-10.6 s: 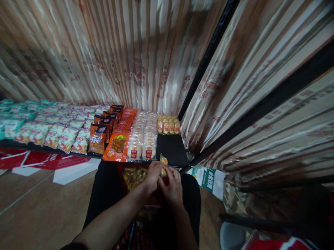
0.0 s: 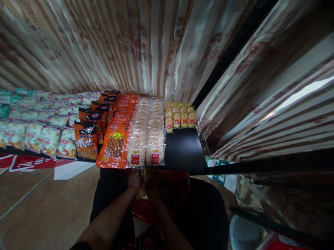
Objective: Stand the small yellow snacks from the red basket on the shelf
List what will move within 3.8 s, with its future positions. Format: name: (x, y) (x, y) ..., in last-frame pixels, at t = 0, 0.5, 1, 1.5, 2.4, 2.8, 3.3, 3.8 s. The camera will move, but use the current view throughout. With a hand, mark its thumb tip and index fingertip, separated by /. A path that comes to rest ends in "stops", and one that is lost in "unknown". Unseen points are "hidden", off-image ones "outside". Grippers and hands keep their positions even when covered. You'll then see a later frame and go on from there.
small yellow snack packet: hidden hidden (148, 186) (154, 188) (164, 187) (166, 186) (173, 182) (178, 175)
left hand: (140, 177)/(139, 173) (144, 189)/(142, 181) (145, 196)/(146, 188) (152, 195)/(152, 187) (160, 198)/(162, 193) (163, 193)/(164, 192) (168, 188)/(170, 185) (174, 182)/(177, 178)

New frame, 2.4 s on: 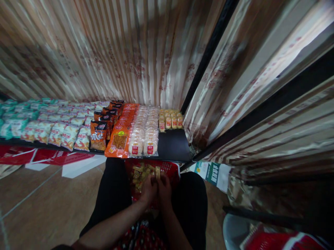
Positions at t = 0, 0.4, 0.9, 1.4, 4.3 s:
small yellow snack packet: (158, 174) (159, 172) (164, 167) (168, 161) (169, 126)
left hand: (155, 182)/(157, 179) (157, 176)/(158, 178) (160, 172)/(163, 171) (165, 166)/(168, 165) (176, 132)/(174, 129)
right hand: (158, 177)/(158, 176) (162, 179)/(160, 175) (168, 176)/(165, 172) (172, 170)/(169, 166) (170, 135)/(169, 130)

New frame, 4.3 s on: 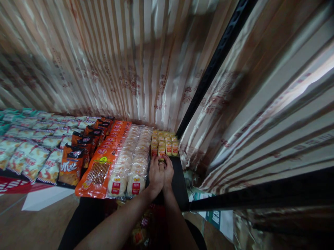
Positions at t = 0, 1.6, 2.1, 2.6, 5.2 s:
left hand: (169, 162)/(167, 157) (167, 171)/(170, 164) (156, 193)/(161, 190) (144, 225)/(150, 225) (133, 237)/(139, 229)
right hand: (161, 164)/(162, 157) (163, 170)/(161, 162) (159, 189)/(156, 182) (145, 222)/(141, 219) unknown

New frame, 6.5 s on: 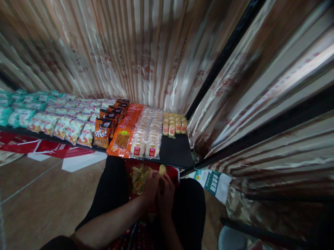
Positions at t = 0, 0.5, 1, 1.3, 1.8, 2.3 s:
small yellow snack packet: (162, 172) (166, 171) (169, 169) (171, 166) (174, 159) (178, 151)
left hand: (157, 174)/(159, 176) (166, 172)/(165, 174) (169, 169)/(167, 170) (168, 168)/(167, 166) (172, 161)/(172, 159) (173, 156)/(174, 151)
right hand: (160, 184)/(160, 177) (165, 183)/(170, 173) (170, 180)/(170, 173) (171, 175)/(173, 169) (176, 166)/(177, 161) (179, 157)/(180, 152)

